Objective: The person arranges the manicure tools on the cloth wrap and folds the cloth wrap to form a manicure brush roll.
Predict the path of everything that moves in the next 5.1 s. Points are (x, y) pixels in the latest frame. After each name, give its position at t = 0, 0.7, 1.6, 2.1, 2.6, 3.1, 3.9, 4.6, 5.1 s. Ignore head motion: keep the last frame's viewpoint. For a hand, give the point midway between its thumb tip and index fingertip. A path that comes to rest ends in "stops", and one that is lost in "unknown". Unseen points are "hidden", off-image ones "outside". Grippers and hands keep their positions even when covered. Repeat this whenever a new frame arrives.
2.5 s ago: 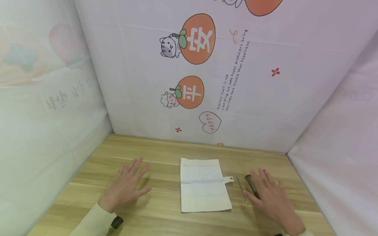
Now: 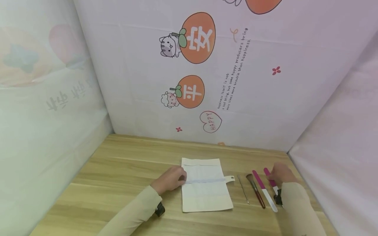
pink and white nail file: (273, 184) (274, 182) (236, 166) (207, 160) (187, 156) (185, 162) (186, 176) (186, 179) (187, 182)
right hand: (274, 179) (275, 176) (235, 158) (206, 150) (190, 148) (189, 154) (191, 167) stops

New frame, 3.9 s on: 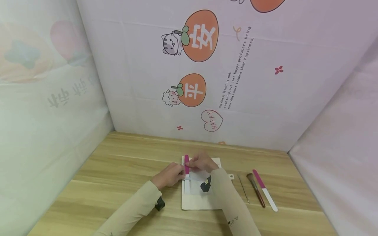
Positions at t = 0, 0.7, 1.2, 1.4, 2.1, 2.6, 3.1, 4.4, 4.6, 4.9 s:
pink and white nail file: (187, 174) (187, 178) (188, 181) (188, 182) (189, 186) stops
left hand: (187, 178) (187, 177) (187, 177) (187, 178) (189, 179) (196, 180) (199, 181) (197, 180) stops
right hand: (191, 166) (192, 167) (192, 168) (192, 169) (209, 165) (252, 164) (263, 177) (264, 179) (264, 178) (267, 172)

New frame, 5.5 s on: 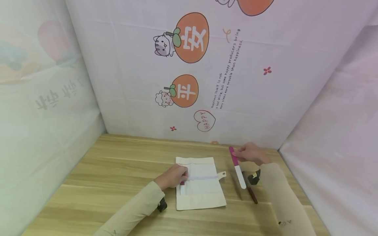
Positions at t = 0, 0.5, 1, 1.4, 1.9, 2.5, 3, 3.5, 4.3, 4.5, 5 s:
pink and white nail file: (237, 167) (217, 161) (202, 161) (198, 159) (194, 156) (191, 163) (191, 172) (190, 178) (191, 181) stops
right hand: (237, 155) (217, 149) (204, 149) (202, 147) (199, 145) (197, 154) (196, 162) (195, 168) stops

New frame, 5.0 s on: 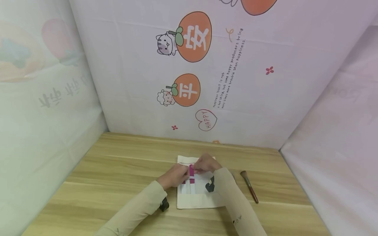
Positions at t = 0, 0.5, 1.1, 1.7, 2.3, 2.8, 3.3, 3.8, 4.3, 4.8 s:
thin metal cuticle pusher: (237, 184) (237, 184) (237, 184) (237, 184) (238, 187) (238, 186) (235, 175) (221, 159) (204, 156) (198, 159)
left hand: (191, 177) (193, 179) (197, 178) (200, 179) (201, 179) (200, 178) stops
right hand: (197, 168) (206, 165) (242, 171) (239, 177) (240, 176) (239, 175) (237, 161) (223, 148) (208, 145) (203, 148)

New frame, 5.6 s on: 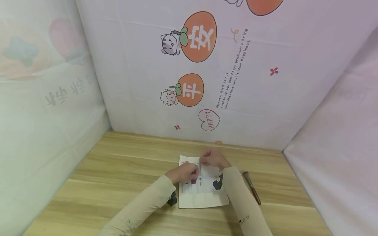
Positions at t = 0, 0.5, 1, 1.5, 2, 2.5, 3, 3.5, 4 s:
thin metal cuticle pusher: (200, 171) (201, 178) (202, 183) (203, 184) stops
left hand: (200, 177) (200, 177) (201, 177) (201, 178) (203, 178) (207, 178) (206, 178) (208, 181) (209, 179)
right hand: (204, 160) (205, 168) (206, 171) (207, 174) (212, 172) (240, 167) (256, 178) (255, 179) (252, 180)

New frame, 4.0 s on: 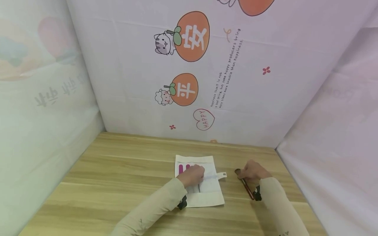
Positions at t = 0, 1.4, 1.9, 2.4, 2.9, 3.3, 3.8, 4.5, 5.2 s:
brown-handled brush: (245, 184) (217, 158) (202, 156) (200, 163) (201, 174) (201, 176) (201, 176) (203, 180) (204, 182)
right hand: (247, 178) (219, 152) (204, 150) (204, 157) (205, 165) (205, 164) (202, 162) (207, 171) (207, 171)

